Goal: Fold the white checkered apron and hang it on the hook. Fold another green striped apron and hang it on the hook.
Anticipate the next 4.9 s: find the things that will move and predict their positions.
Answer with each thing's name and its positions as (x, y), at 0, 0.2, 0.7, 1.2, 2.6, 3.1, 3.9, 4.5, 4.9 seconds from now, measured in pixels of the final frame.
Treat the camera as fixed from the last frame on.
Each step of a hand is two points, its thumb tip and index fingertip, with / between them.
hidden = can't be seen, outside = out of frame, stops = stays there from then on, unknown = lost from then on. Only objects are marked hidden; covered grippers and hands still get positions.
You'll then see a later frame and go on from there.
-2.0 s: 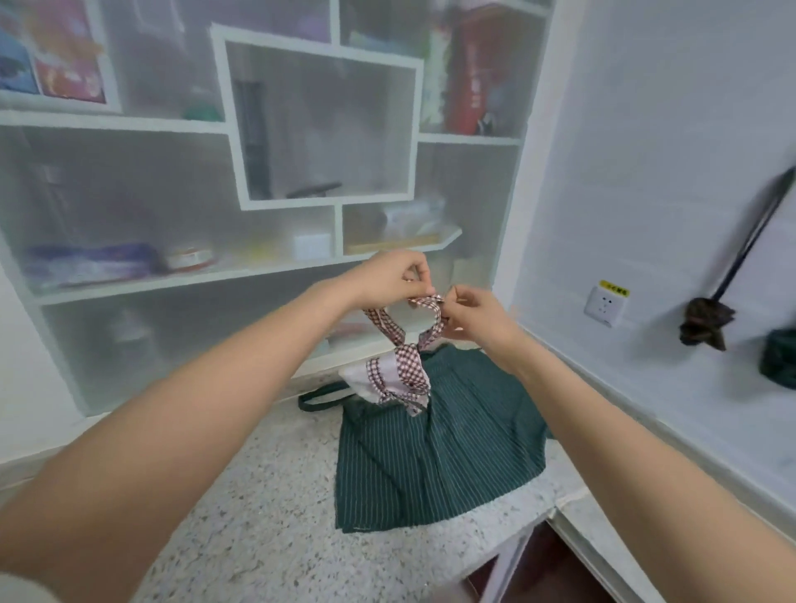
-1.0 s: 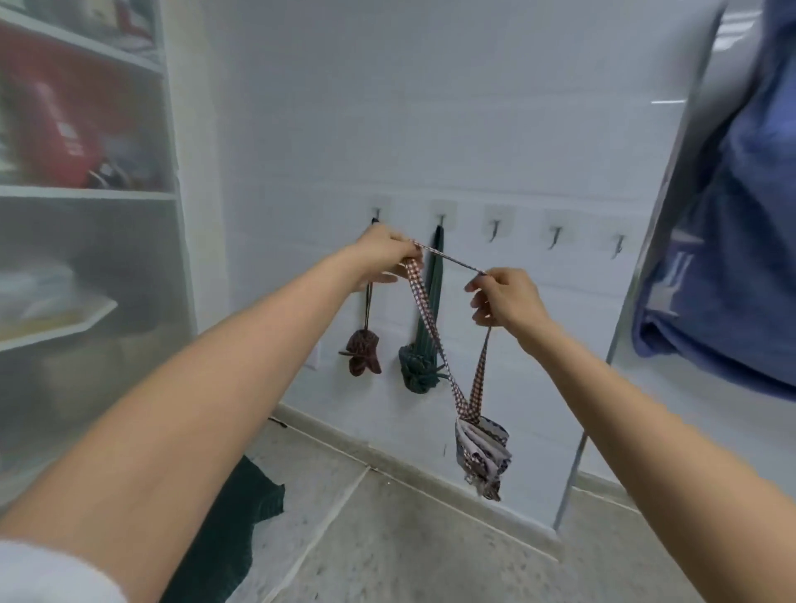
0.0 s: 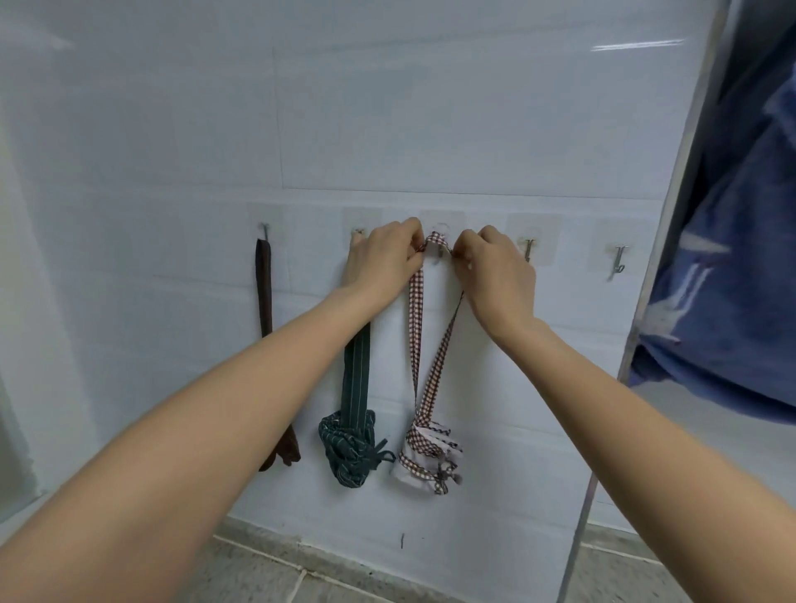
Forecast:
white apron with checkered straps: (428, 448) (429, 445) (430, 460) (433, 458) (401, 488) hidden hidden hidden hidden
left hand: (415, 249)/(417, 243) (415, 242)/(419, 236) (423, 255)/(428, 243) (429, 255)/(436, 252) (7, 585)/(27, 579) outside outside outside outside
right hand: (466, 250)/(464, 250) (464, 244)/(463, 247) (452, 258)/(450, 242) (469, 246)/(461, 247) (103, 577)/(111, 542) outside outside outside outside

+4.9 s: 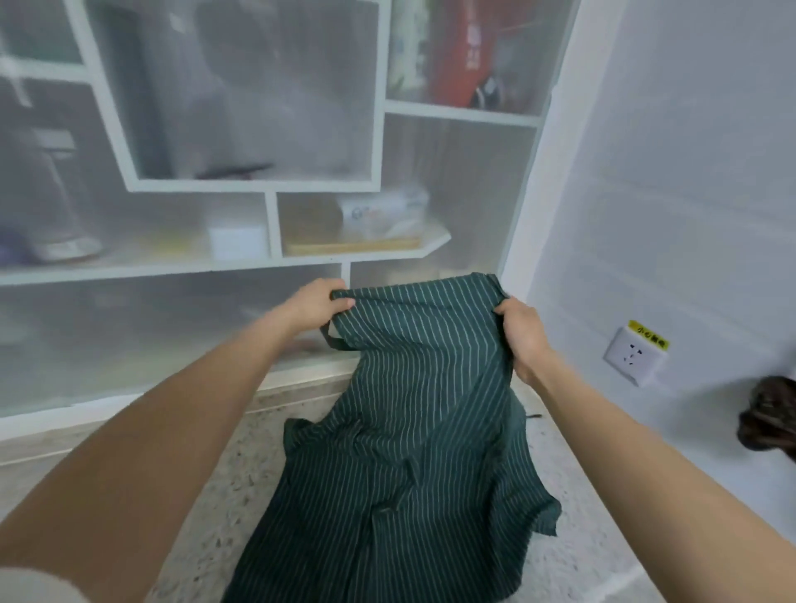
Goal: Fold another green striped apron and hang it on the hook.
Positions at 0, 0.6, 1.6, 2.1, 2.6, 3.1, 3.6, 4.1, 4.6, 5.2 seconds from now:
green striped apron: (410, 454) outside hidden hidden hidden hidden outside outside outside outside
left hand: (356, 301)/(347, 310) (332, 199)/(332, 261) outside/(56, 216) outside unknown
right hand: (498, 313)/(480, 315) (616, 320)/(623, 322) (71, 327)/(44, 389) (119, 307)/(95, 367) (185, 382)/(176, 422) unknown

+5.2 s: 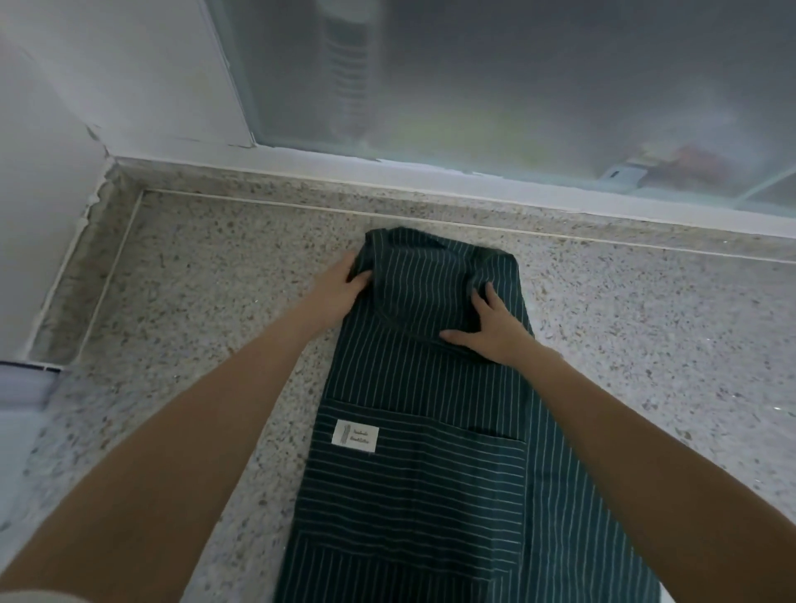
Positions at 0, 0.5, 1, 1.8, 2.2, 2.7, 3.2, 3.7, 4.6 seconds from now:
green striped apron: (429, 429) (435, 440) (422, 457) (409, 472) (427, 478) (422, 481) (438, 481) (432, 510) (400, 551)
left hand: (374, 267)/(377, 248) (363, 343)/(357, 346) (327, 408)/(313, 392) (280, 384)/(263, 400) (250, 398)/(267, 390) (272, 427)/(264, 413) (221, 437)/(234, 419) (217, 523)/(227, 502) (157, 566)/(163, 512)
right hand: (440, 334)/(470, 285) (447, 371)/(482, 285) (395, 425)/(439, 344) (381, 443)/(442, 389) (392, 469)/(444, 381) (396, 467)/(445, 384) (362, 539)/(404, 422) (333, 564)/(371, 466) outside/(357, 521)

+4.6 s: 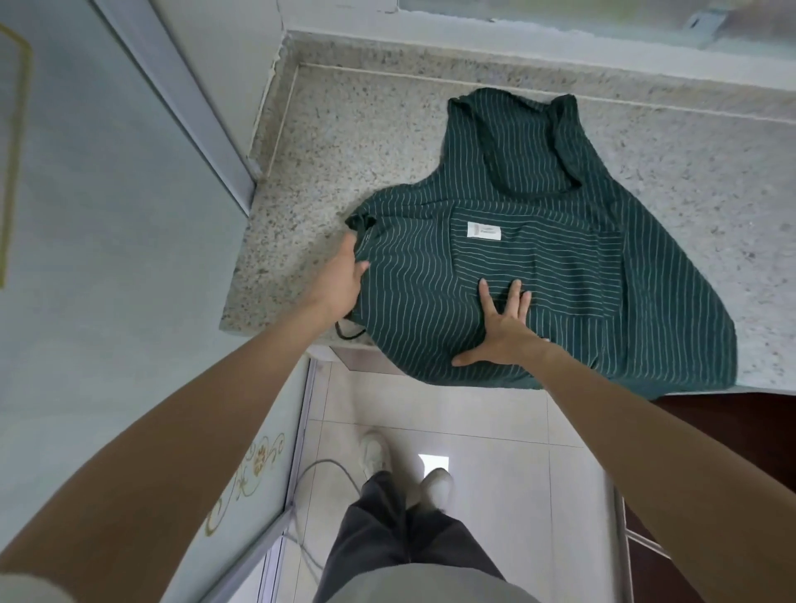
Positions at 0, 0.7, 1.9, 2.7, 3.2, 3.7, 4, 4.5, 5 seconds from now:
green striped apron: (529, 261) (527, 272) (521, 240) (537, 195) (531, 193) (527, 210) (527, 213) (521, 216) (517, 234)
left hand: (366, 255)/(360, 234) (366, 308)/(343, 288) (464, 154)/(457, 132) (497, 71)/(491, 77) (501, 27)/(519, 35) (499, 48)/(490, 71) (479, 64)/(449, 61) (431, 145)/(419, 146) (373, 229)/(365, 233)
right hand: (452, 369)/(481, 279) (456, 359)/(480, 282) (533, 155)/(539, 165) (567, 25)/outside (553, 95)/(565, 64) (556, 88)/(554, 97) (575, 73)/(566, 83) (487, 150)/(486, 133) (436, 258)/(462, 207)

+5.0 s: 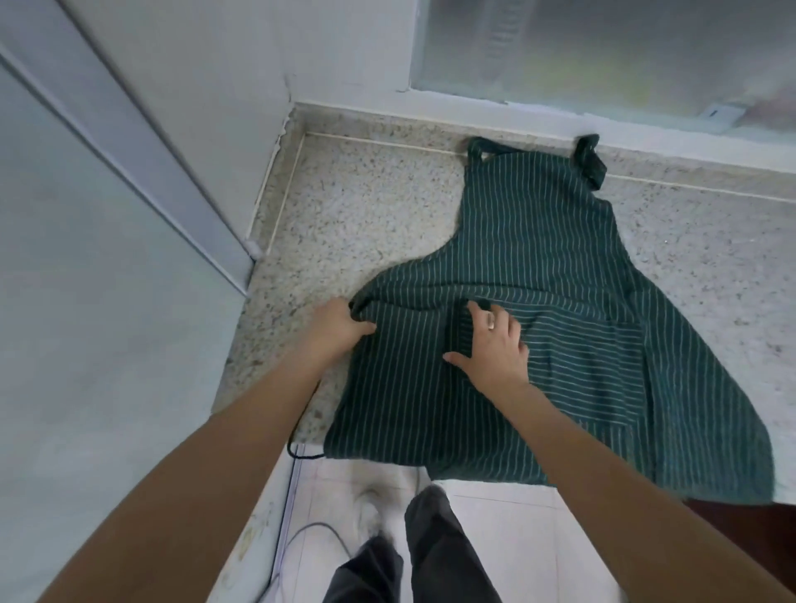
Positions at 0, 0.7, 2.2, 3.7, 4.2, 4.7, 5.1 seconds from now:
green striped apron: (535, 336) (541, 352) (622, 369) (647, 372) (639, 370) (652, 368) (651, 367)
left hand: (379, 321)/(370, 325) (427, 337)/(420, 265) (653, 376)/(622, 303) (590, 313)/(559, 287) (568, 309)/(547, 314) (639, 311)/(644, 277) (652, 322)/(641, 290)
right hand: (445, 353)/(474, 298) (455, 326)/(469, 304) (733, 334)/(724, 351) (707, 336)/(702, 331) (744, 313)/(748, 311) (756, 307)/(749, 314) (757, 308)/(747, 307)

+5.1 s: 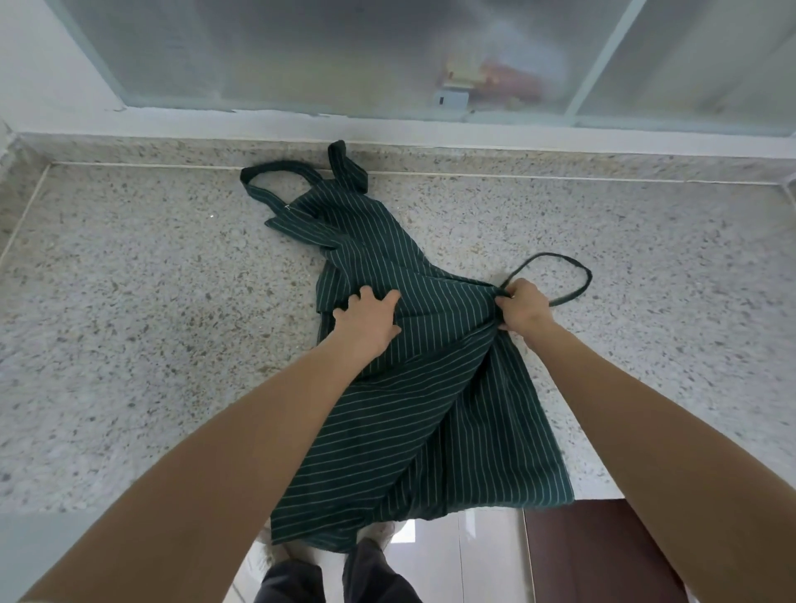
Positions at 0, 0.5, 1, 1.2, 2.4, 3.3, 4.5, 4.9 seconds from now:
green striped apron: (410, 370) (408, 367) (402, 364) (404, 366) (398, 369) (394, 365) (359, 298) (357, 298)
left hand: (396, 324)/(393, 291) (343, 279)/(328, 277) (346, 271)/(308, 268) (338, 282)/(322, 287) (336, 297)/(312, 261) (318, 223)/(316, 246) (286, 122)/(289, 123) (309, 140)/(321, 111)
right hand: (502, 295)/(502, 295) (499, 297)/(503, 291) (478, 280)/(490, 295) (489, 285)/(493, 279) (505, 291)/(511, 293) (417, 249)/(416, 239) (375, 143)/(389, 130) (336, 119)/(332, 133)

